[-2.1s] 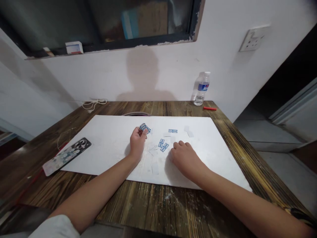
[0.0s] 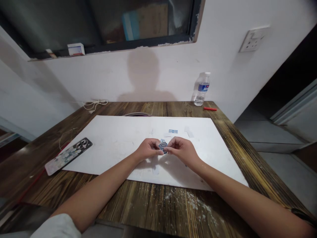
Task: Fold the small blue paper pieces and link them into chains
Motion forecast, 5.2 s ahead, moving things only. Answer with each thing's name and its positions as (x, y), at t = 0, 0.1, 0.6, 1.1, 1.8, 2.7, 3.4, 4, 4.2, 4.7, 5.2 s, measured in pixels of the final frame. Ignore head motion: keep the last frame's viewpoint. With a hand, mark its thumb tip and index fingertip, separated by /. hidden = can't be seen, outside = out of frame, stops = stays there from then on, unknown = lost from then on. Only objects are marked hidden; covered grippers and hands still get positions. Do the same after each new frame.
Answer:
bunch of blue paper pieces: (162, 146) (161, 144) (155, 137) (158, 139) (164, 147) (153, 133) (157, 136) (163, 144) (164, 146) (152, 131) (164, 145)
small blue paper piece with white back: (156, 170) (156, 170) (158, 168) (160, 165) (166, 147) hidden hidden hidden hidden hidden hidden
small blue paper piece with white back: hidden hidden hidden hidden hidden hidden (152, 184) (166, 145) (165, 146) hidden hidden
left hand: (165, 154)/(159, 151) (164, 150)/(160, 150) (158, 138)/(153, 141) (161, 142)/(155, 144) (165, 153)/(158, 151) (155, 133)/(151, 139) (158, 138)/(153, 141) (164, 147)/(157, 148) (164, 149)/(157, 149) (153, 132)/(149, 136) (164, 148)/(158, 148)
right hand: (164, 148)/(169, 149) (164, 147)/(169, 149) (156, 187)/(158, 179) (160, 162)/(157, 166) (168, 147)/(168, 143) unknown

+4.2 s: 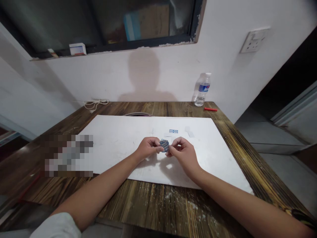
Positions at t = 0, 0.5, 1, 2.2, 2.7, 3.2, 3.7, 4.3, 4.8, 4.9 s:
bunch of blue paper pieces: (164, 145) (152, 131) (165, 145) (161, 141) stops
small blue paper piece with white back: (187, 129) (187, 129) (187, 129) hidden hidden hidden hidden (188, 129) (168, 143) (166, 144)
left hand: (165, 149)/(158, 148) (153, 131)/(150, 136) (165, 148)/(159, 148) (163, 144)/(156, 146) stops
right hand: (168, 145)/(174, 146) (155, 176)/(152, 155) (155, 183)/(159, 187) (176, 139)/(173, 136) (193, 139)/(189, 141) (193, 137)/(186, 135) (192, 139)/(188, 139) (190, 131)/(184, 128) (169, 142)/(171, 143) (168, 144)/(171, 145)

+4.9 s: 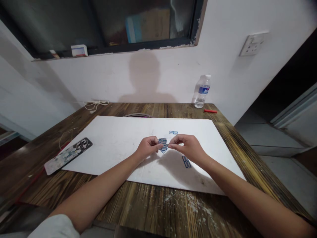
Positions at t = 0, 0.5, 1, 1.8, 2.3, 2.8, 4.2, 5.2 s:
bunch of blue paper pieces: (162, 143) (164, 145) (164, 146) (164, 146) (161, 141) (163, 143) (161, 141) (157, 137)
small blue paper piece with white back: hidden hidden hidden hidden (176, 142) (167, 144) hidden hidden
left hand: (164, 145)/(157, 147) (164, 148)/(158, 149) (165, 148)/(159, 149) (165, 148)/(158, 148) (164, 142)/(157, 146) (164, 145)/(157, 147) (163, 142)/(156, 145) (159, 137)/(154, 142)
right hand: (168, 145)/(171, 146) (166, 145)/(171, 148) (190, 137)/(188, 137) (194, 142)/(193, 146) (174, 143)/(174, 145) (168, 147)/(171, 145) (182, 148)/(181, 151) (183, 144)/(181, 148)

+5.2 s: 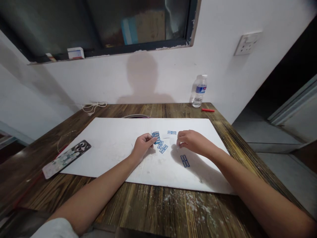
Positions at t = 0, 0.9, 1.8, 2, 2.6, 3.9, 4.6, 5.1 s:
bunch of blue paper pieces: (156, 138) (161, 143) (157, 138) (157, 138) (161, 143) (155, 136) (153, 135) (157, 138)
small blue paper piece with white back: (178, 143) (164, 145) hidden hidden hidden hidden hidden hidden
small blue paper piece with white back: (172, 141) hidden hidden (173, 140) (166, 145) hidden hidden hidden
small blue paper piece with white back: (166, 136) (166, 136) (166, 136) (166, 136) hidden hidden hidden (173, 136)
left hand: (157, 138)/(152, 143) (162, 145)/(156, 148) (159, 139)/(153, 143) (159, 140)/(154, 143) (163, 146)/(156, 148) (156, 137)/(154, 140) (155, 136)/(152, 139) (159, 140)/(155, 141)
right hand: (181, 144)/(180, 148) (167, 147)/(159, 145) (176, 144)/(176, 148) (173, 141)/(171, 145) (168, 144)/(169, 143) (172, 143)/(171, 144) (173, 144)/(173, 146) (178, 137)/(174, 141)

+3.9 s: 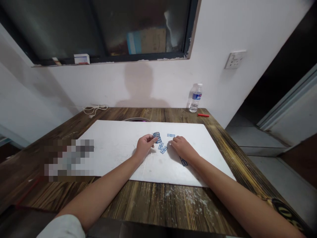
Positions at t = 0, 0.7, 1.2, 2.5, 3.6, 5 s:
bunch of blue paper pieces: (157, 137) (155, 136) (159, 139) (175, 139) (180, 135) (166, 148)
left hand: (158, 138)/(155, 140) (157, 137)/(154, 140) (161, 141)/(156, 142) (152, 135)/(152, 133) (150, 134)/(152, 133) (167, 149)/(163, 150)
right hand: (172, 144)/(170, 145) (173, 145)/(173, 147) (177, 138)/(174, 142) (176, 139)/(176, 141) (181, 136)/(180, 136) (168, 149)/(169, 150)

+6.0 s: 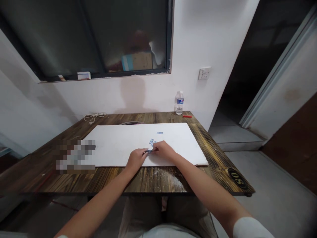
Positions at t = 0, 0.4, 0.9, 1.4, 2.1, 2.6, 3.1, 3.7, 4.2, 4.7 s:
bunch of blue paper pieces: (150, 151) (151, 151) (150, 153) (150, 139) (149, 138) (154, 142) (146, 136) (148, 137) stops
small blue paper piece: hidden hidden hidden hidden (167, 149) (156, 142) hidden hidden hidden hidden
left hand: (147, 153)/(149, 150) (148, 153)/(151, 148) (148, 153)/(151, 149) (153, 141)/(152, 142) (152, 140)/(150, 140) (156, 145)/(153, 146) (147, 138)/(146, 138) (148, 139)/(147, 140) (148, 139)/(146, 139) (150, 140)/(147, 142)
right hand: (154, 152)/(155, 154) (155, 154)/(150, 152) (154, 154)/(151, 152) (153, 142)/(156, 142) (170, 153)/(167, 147) (156, 140)/(159, 140) (156, 144)/(155, 139) (153, 148)/(155, 148) (155, 148)/(155, 149) (158, 140)/(158, 142)

